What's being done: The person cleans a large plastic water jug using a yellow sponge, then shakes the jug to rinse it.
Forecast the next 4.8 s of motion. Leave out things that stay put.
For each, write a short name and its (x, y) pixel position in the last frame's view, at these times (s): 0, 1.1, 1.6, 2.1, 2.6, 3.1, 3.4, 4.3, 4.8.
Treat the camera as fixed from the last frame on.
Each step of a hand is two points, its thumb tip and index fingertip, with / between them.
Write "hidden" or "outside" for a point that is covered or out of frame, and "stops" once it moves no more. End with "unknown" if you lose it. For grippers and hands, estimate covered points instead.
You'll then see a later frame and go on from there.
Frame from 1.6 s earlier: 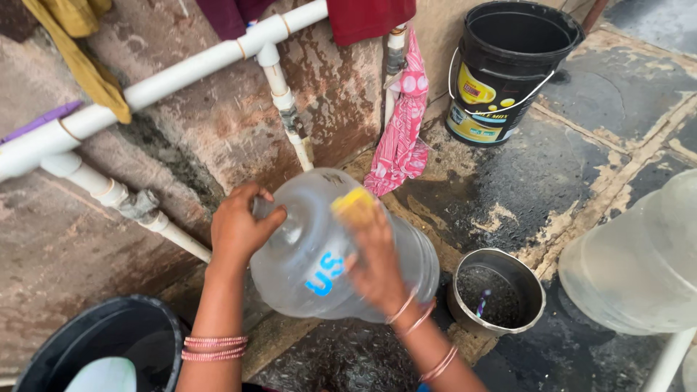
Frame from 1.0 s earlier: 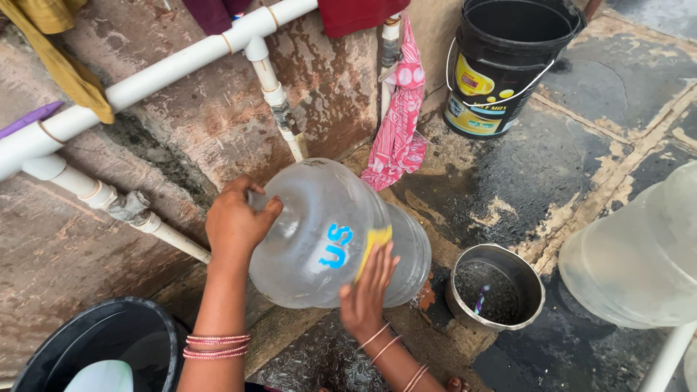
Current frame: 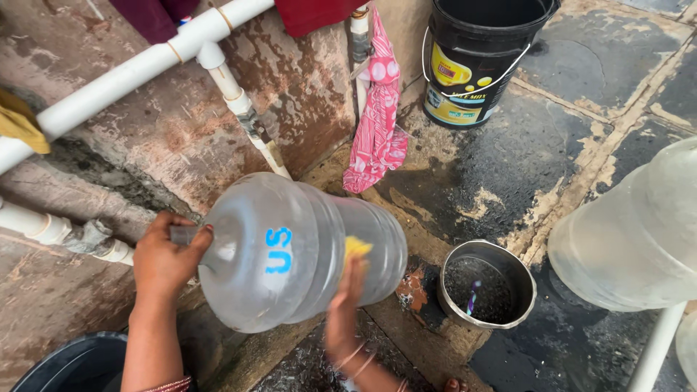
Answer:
large clear plastic water jug: (302, 252) (307, 266) (305, 265) (307, 261) (302, 263) (298, 257) (300, 264) (301, 258) (306, 259)
yellow sponge: (355, 250) (394, 248) (419, 266) (417, 266) (400, 250) (326, 303) (328, 230) (253, 306) (274, 244)
left hand: (207, 232)/(187, 228) (208, 240)/(179, 237) (207, 237)/(190, 234) (208, 234)/(192, 232) (204, 235)/(188, 232) (202, 233)/(191, 230) (214, 236)/(200, 229) (224, 231)/(209, 229) (227, 231)/(210, 228)
right hand: (348, 294)/(360, 262) (388, 262)/(385, 254) (414, 273)/(417, 269) (409, 271)/(412, 262) (388, 259)/(398, 246) (309, 341)/(320, 293) (326, 281)/(328, 225) (240, 377)/(253, 311) (236, 316)/(257, 261)

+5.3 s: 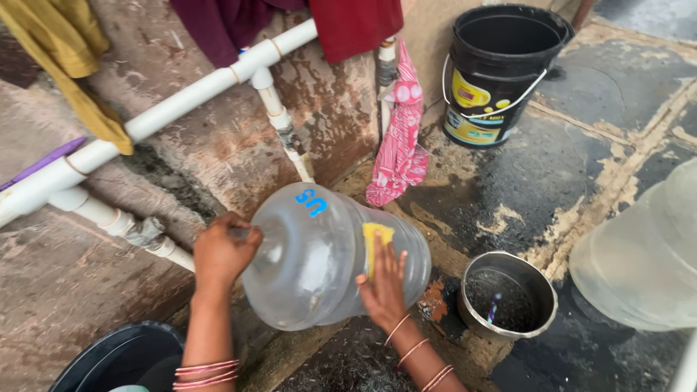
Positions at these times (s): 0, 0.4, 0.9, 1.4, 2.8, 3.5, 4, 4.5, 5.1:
large clear plastic water jug: (332, 256) (323, 265) (330, 286) (310, 289) (315, 278) (315, 275) (317, 275) (312, 275) (311, 275)
yellow sponge: (377, 240) (430, 277) (425, 253) (402, 282) (403, 291) (404, 294) (403, 287) (404, 305) (406, 281)
left hand: (257, 232)/(245, 227) (224, 250)/(221, 244) (241, 247)/(228, 260) (369, 249)/(360, 235) (367, 241)/(358, 230) (367, 237)/(358, 229) stops
right hand: (361, 274)/(378, 237) (434, 267)/(423, 265) (401, 255)/(422, 253) (383, 321)/(400, 288) (422, 274)/(395, 277) (420, 272)/(391, 280) (421, 273)/(396, 265) (423, 285)/(396, 288) (455, 266)/(403, 261)

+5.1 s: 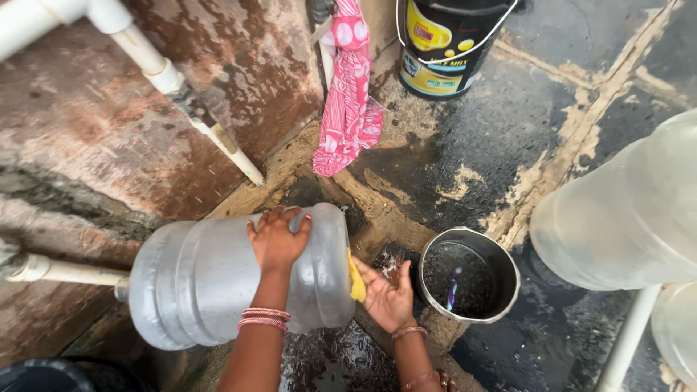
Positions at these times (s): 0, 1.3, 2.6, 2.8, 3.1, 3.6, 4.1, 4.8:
large clear plastic water jug: (242, 278) (237, 298) (299, 284) (299, 280) (306, 276) (303, 275) (297, 274) (305, 256)
yellow sponge: (356, 278) (335, 217) (373, 223) (372, 221) (247, 274) (282, 227) (363, 202) (413, 218)
left hand: (307, 221)/(298, 211) (298, 243)/(293, 224) (279, 259)/(266, 241) (249, 264)/(231, 247) (235, 257)/(237, 247) (225, 253)/(225, 238) (230, 245)/(224, 237) (238, 273)/(203, 280)
right hand: (412, 257)/(352, 254) (340, 187)/(320, 204) (357, 245)/(360, 221) (334, 243)/(351, 215) (249, 313)/(253, 280) (285, 238)/(296, 214) (348, 224)/(361, 196) (383, 229)/(419, 208)

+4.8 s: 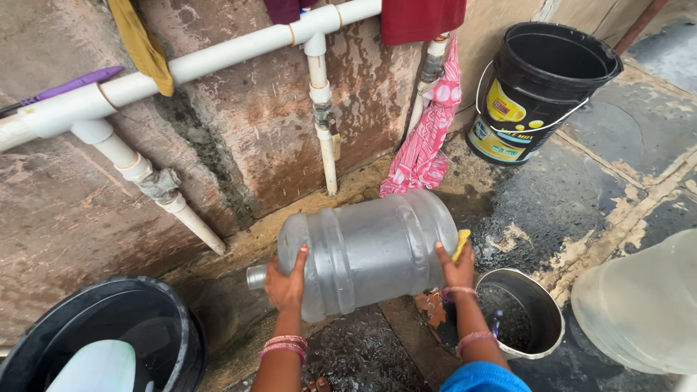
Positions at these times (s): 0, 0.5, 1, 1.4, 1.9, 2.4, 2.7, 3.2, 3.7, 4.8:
large clear plastic water jug: (364, 254) (368, 274) (370, 269) (371, 264) (365, 251) (370, 265) (378, 263) (376, 267) stops
yellow sponge: (461, 243) (456, 229) (368, 243) (361, 253) (461, 231) (450, 207) (341, 231) (432, 230) (409, 240) (426, 227)
left hand: (309, 253)/(274, 255) (315, 252)/(281, 234) (311, 245)/(293, 230) (312, 241)/(296, 226) (280, 239)/(264, 236) (312, 238)/(277, 234) (314, 238)/(284, 231) (313, 237)/(289, 227) (306, 233)/(288, 220) (313, 244)/(277, 232)
right hand: (435, 245)/(465, 237) (430, 230)/(462, 227) (360, 277)/(374, 244) (338, 300)/(368, 254) (432, 240)/(465, 226) (443, 212)/(455, 206) (339, 263)/(339, 241) (411, 240)/(437, 219) (395, 266)/(415, 237) (395, 241)/(405, 221)

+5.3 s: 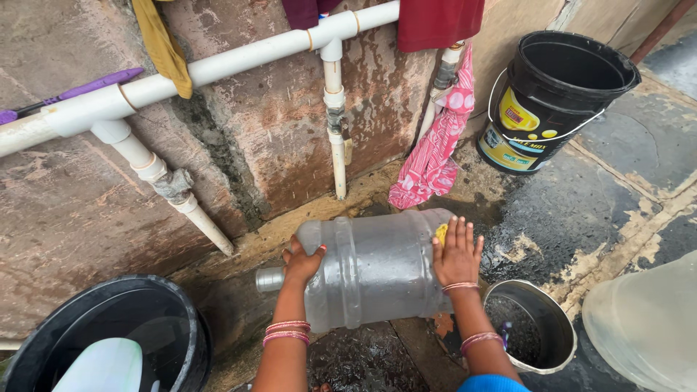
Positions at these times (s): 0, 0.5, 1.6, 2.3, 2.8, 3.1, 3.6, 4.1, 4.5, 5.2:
yellow sponge: (442, 233) (397, 234) (333, 249) (351, 271) (474, 244) (466, 220) (350, 256) (355, 285) (491, 247) (403, 231)
left hand: (324, 247)/(288, 236) (323, 247)/(287, 235) (324, 247)/(288, 234) (326, 243)/(293, 232) (297, 270)/(287, 264) (303, 245)/(284, 242) (316, 242)/(293, 237) (319, 240)/(297, 237) (303, 248)/(292, 247) (318, 247)/(293, 228)
right hand: (427, 239)/(448, 215) (400, 240)/(394, 221) (327, 296)/(329, 267) (344, 295)/(348, 266) (478, 247)/(475, 245) (468, 224)/(472, 225) (355, 276)/(361, 247) (350, 309)/(364, 280) (482, 255)/(495, 247) (399, 250)/(409, 231)

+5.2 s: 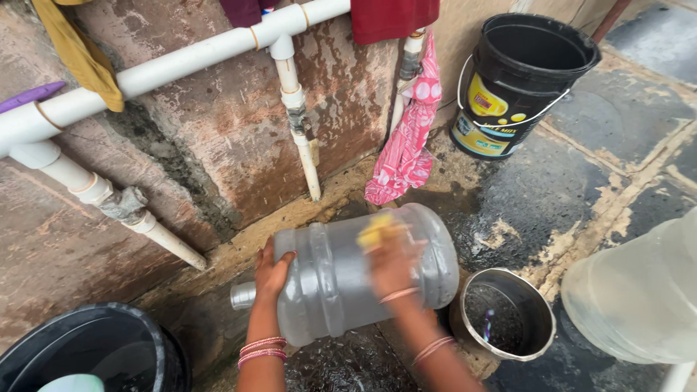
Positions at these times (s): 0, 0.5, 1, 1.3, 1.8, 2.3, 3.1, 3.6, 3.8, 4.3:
large clear plastic water jug: (359, 272) (354, 266) (355, 259) (353, 258) (357, 275) (359, 271) (360, 273) (359, 273) (351, 271) (360, 275)
yellow sponge: (377, 231) (437, 250) (351, 281) (457, 237) (444, 223) (314, 284) (319, 230) (354, 259) (447, 235) (452, 222)
left hand: (293, 255)/(267, 237) (290, 249)/(269, 238) (290, 247)/(268, 235) (286, 269)/(265, 256) (295, 252)/(267, 242) (294, 252)/(268, 238) (277, 249)/(266, 239) (276, 245)/(267, 239) (255, 256)/(255, 266) (289, 256)/(256, 256)
right hand: (375, 251)/(383, 230) (422, 266)/(430, 253) (352, 307)/(357, 278) (448, 240)/(453, 240) (435, 218)/(449, 225) (324, 305)/(319, 283) (313, 244)/(320, 227) (361, 279)/(355, 260) (442, 245)/(446, 236) (447, 224)/(453, 232)

